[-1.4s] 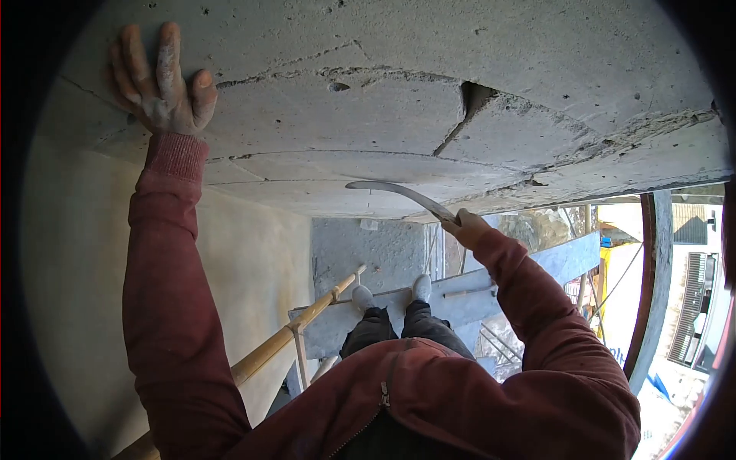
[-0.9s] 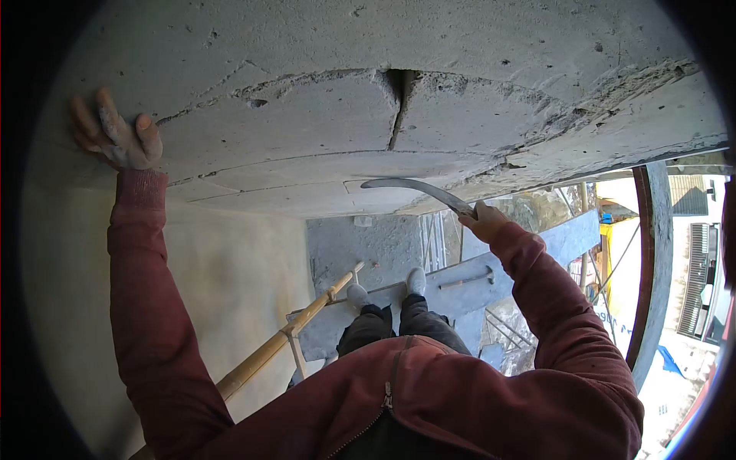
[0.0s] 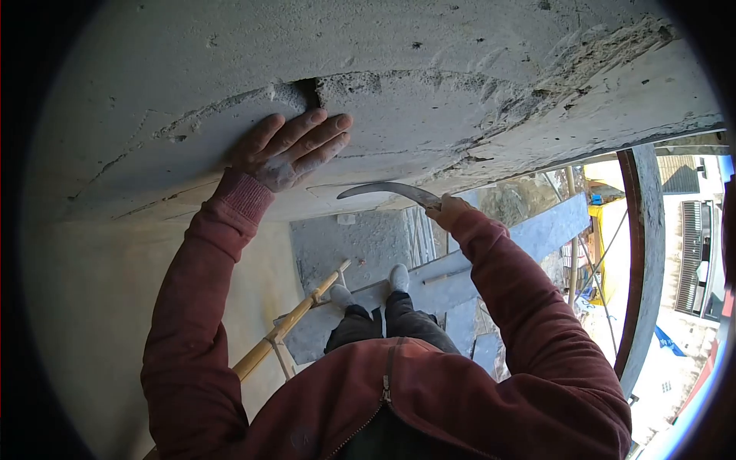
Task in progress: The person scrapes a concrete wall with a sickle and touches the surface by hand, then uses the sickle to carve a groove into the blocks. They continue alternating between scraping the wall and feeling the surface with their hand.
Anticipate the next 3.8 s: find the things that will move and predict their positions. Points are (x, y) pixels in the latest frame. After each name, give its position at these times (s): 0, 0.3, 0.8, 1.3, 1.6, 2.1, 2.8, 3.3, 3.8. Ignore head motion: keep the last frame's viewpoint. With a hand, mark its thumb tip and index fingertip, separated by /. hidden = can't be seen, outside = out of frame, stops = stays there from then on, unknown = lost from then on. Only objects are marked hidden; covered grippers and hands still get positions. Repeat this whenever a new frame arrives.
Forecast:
curved metal sickle: (401, 189) (453, 174) (447, 184) (440, 207) (447, 230) (435, 280) (420, 331) (418, 316) (434, 303)
left hand: (327, 149)/(351, 128) (328, 152)/(350, 128) (328, 150)/(350, 128) (323, 151)/(351, 130) (315, 152)/(349, 131) (268, 84)/(266, 12) (258, 397)/(243, 379) (261, 433)/(233, 420) (218, 439)/(198, 440)
right hand: (432, 211)/(448, 207) (491, 204)/(506, 202) (470, 207)/(485, 204) (478, 228)/(489, 217) (469, 271)/(480, 267) (466, 348)/(478, 347) (439, 362)/(446, 356) (440, 350)/(450, 344) (441, 338)/(447, 339)

